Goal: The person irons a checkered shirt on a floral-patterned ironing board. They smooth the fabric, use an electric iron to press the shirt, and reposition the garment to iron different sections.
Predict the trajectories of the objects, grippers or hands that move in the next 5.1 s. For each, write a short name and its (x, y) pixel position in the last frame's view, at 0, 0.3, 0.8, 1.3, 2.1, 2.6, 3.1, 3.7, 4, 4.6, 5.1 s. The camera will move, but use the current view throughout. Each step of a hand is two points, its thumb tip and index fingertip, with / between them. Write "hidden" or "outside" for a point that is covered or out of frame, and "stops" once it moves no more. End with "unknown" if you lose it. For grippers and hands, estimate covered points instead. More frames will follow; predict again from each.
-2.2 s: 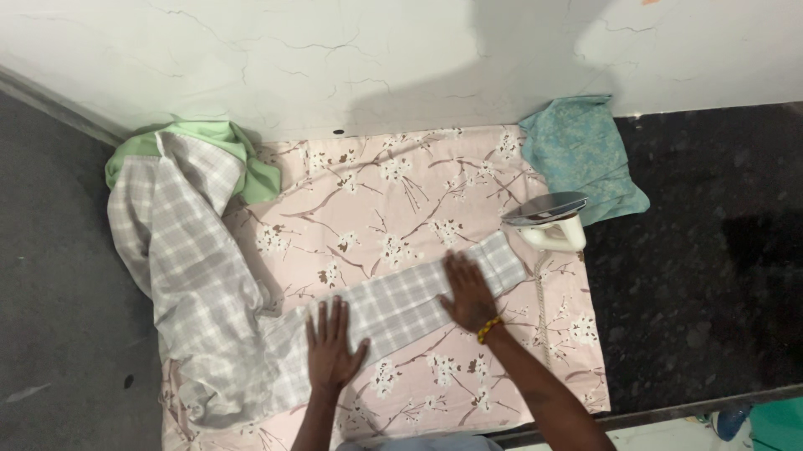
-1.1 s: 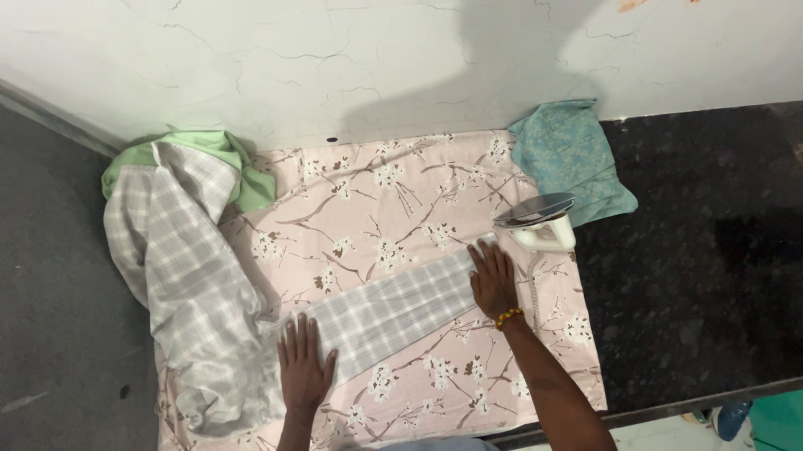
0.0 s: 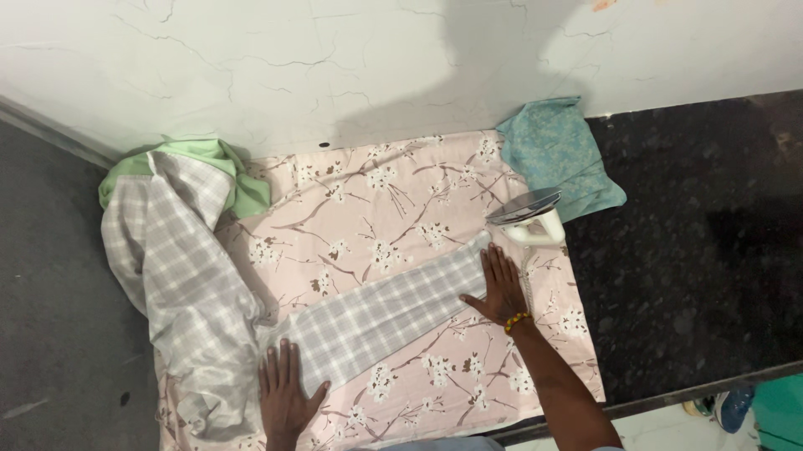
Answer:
white electric iron: (528, 217) (528, 217) (536, 224) (526, 207) (436, 293) (435, 286) (439, 285) (440, 286) (439, 285) (439, 285) (444, 306)
left hand: (328, 381)/(290, 344) (328, 382)/(290, 344) (334, 366)/(303, 335) (350, 359)/(323, 328) (351, 360)/(325, 328) (353, 362)/(324, 329) (351, 364)/(324, 329) (346, 362)/(322, 327) stops
right hand: (460, 296)/(484, 249) (465, 301)/(488, 249) (540, 252)/(563, 241) (529, 213)/(537, 212) (410, 316)/(428, 298) (405, 305)/(427, 291) (408, 301)/(430, 287) (408, 303)/(427, 285) (410, 301)/(425, 283) (408, 296)/(426, 279) (416, 328)/(427, 306)

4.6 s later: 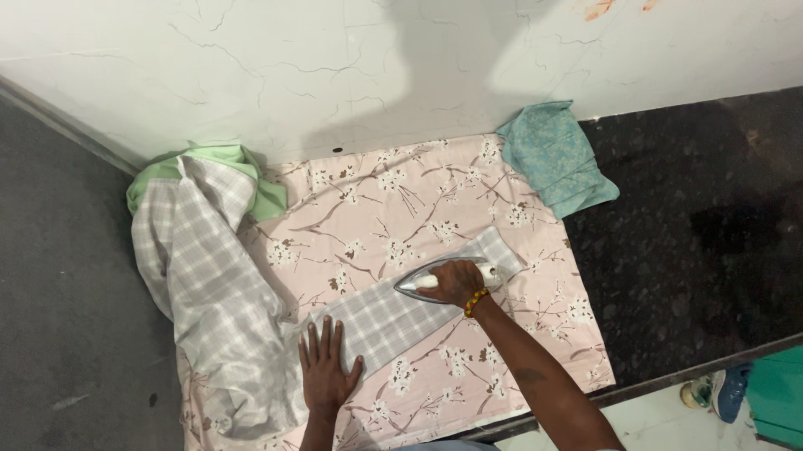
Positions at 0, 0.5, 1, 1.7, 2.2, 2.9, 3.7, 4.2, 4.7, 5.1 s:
white electric iron: (448, 279) (454, 298) (444, 275) (447, 296) (438, 289) (430, 282) (424, 289) (433, 306) (431, 281) (452, 296)
right hand: (419, 292)/(434, 275) (428, 321)/(437, 300) (418, 291)/(435, 277) (419, 322)/(440, 305) (410, 308)/(432, 295) (400, 296)/(422, 286) (393, 304)/(415, 293) (403, 331)/(424, 314) (403, 303)/(423, 287) (428, 319)/(441, 300)

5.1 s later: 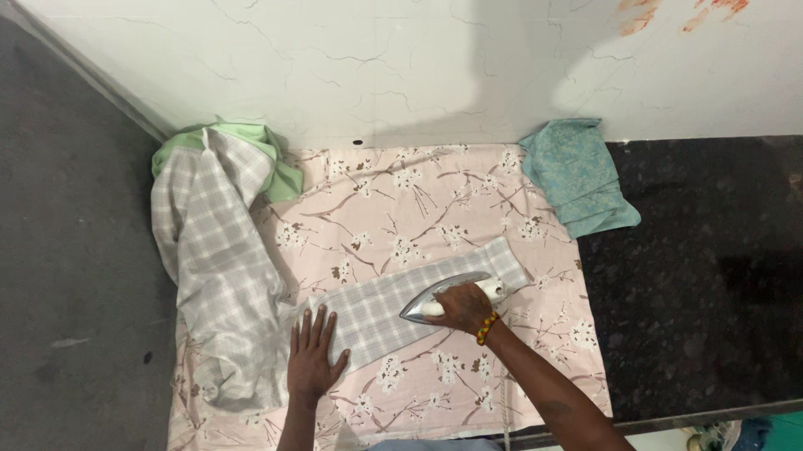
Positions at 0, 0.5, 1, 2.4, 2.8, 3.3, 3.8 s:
white electric iron: (452, 299) (456, 273) (456, 280) (440, 294) (433, 296) (427, 304) (419, 296)
right hand: (424, 319)/(440, 302) (430, 291)/(443, 275) (428, 292)/(443, 278) (405, 311)/(431, 302) (399, 307)/(421, 300) (394, 327)/(420, 315) (382, 300)/(406, 300)

